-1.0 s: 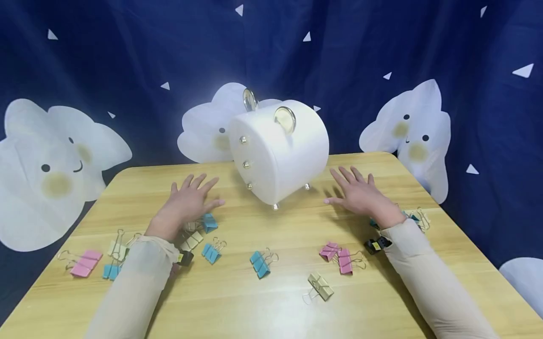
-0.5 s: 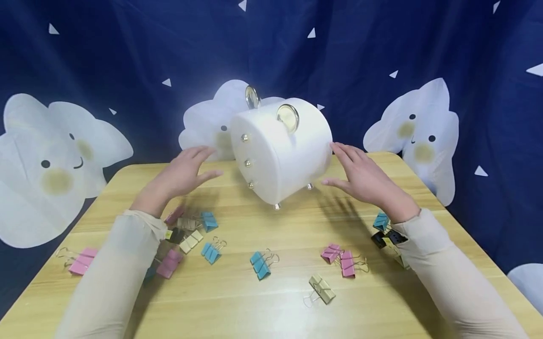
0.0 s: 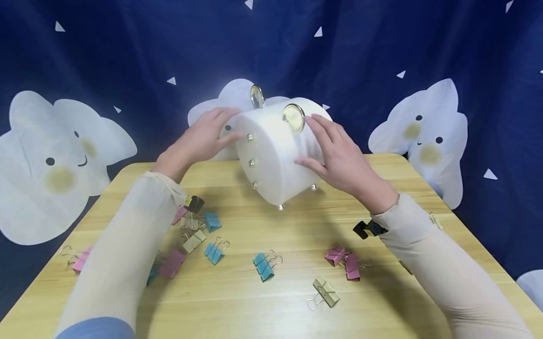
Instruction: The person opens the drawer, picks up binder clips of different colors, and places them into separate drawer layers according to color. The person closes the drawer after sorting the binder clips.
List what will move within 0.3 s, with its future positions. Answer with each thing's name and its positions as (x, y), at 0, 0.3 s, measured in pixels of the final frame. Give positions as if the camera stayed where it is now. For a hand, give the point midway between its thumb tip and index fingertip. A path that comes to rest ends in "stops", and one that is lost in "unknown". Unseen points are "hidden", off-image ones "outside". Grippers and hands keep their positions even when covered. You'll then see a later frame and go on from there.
left hand: (241, 120) (252, 115)
right hand: (300, 140) (276, 143)

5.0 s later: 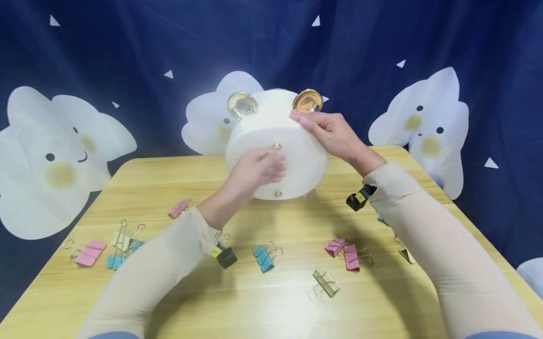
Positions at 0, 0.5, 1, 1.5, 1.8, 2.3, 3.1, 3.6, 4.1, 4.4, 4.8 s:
white top drawer with gold knob: (277, 143) (276, 144) (278, 151) (277, 161) stops
blue binder clip: (264, 258) (264, 258) (264, 258) (264, 258) (264, 258) (264, 258) (264, 258) (263, 263) (251, 234) (240, 208) (235, 176)
left hand: (283, 155) (281, 141) (285, 159) (286, 179) (288, 184) (263, 207) (271, 260) (268, 263) (254, 235) (240, 209) (232, 179)

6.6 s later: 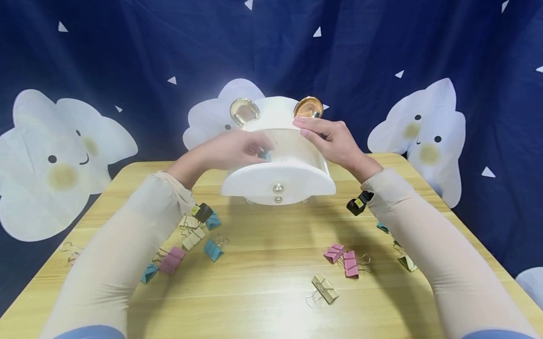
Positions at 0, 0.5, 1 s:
left hand: (268, 156) (268, 158) (242, 158)

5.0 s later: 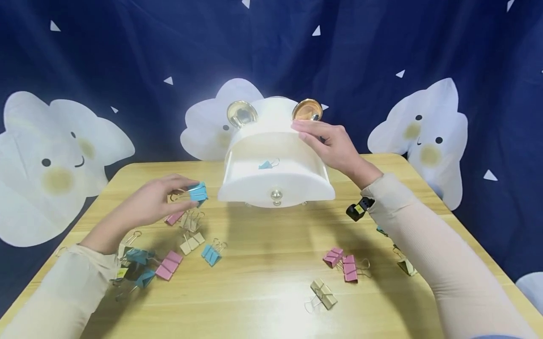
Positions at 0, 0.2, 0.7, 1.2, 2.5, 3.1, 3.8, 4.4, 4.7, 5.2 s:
blue binder clip: (198, 193) (198, 185) (210, 165) (239, 155) (266, 163) stops
blue binder clip: (210, 255) (210, 255) (210, 255) (210, 255) (210, 255) (210, 255) (210, 255) (213, 257) (212, 255) (207, 240)
left hand: (195, 193) (194, 184) (206, 163) (234, 153) (242, 157) (213, 177) (218, 238) (223, 259) (218, 254) (212, 240)

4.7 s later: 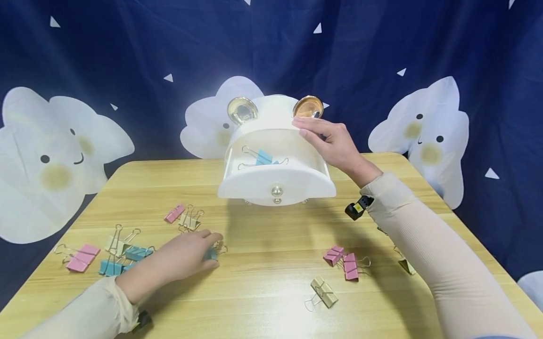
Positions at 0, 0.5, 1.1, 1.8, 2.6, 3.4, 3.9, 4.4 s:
blue binder clip: (211, 253) (207, 238) (196, 204) (211, 160) (248, 160) hidden hidden hidden
left hand: (217, 253) (211, 238) (197, 204) (212, 162) (244, 162) (229, 165) (193, 189) (167, 223)

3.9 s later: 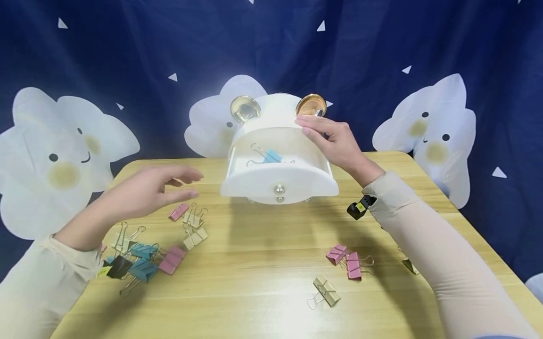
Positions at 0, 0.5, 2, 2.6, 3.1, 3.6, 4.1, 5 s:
blue binder clip: (143, 250) (143, 250) (148, 246) (148, 219) (168, 193) (192, 171) (222, 155) (263, 158)
left hand: (196, 187) (171, 221) (152, 252) (152, 222) (170, 194) (195, 173) (224, 157) (261, 159)

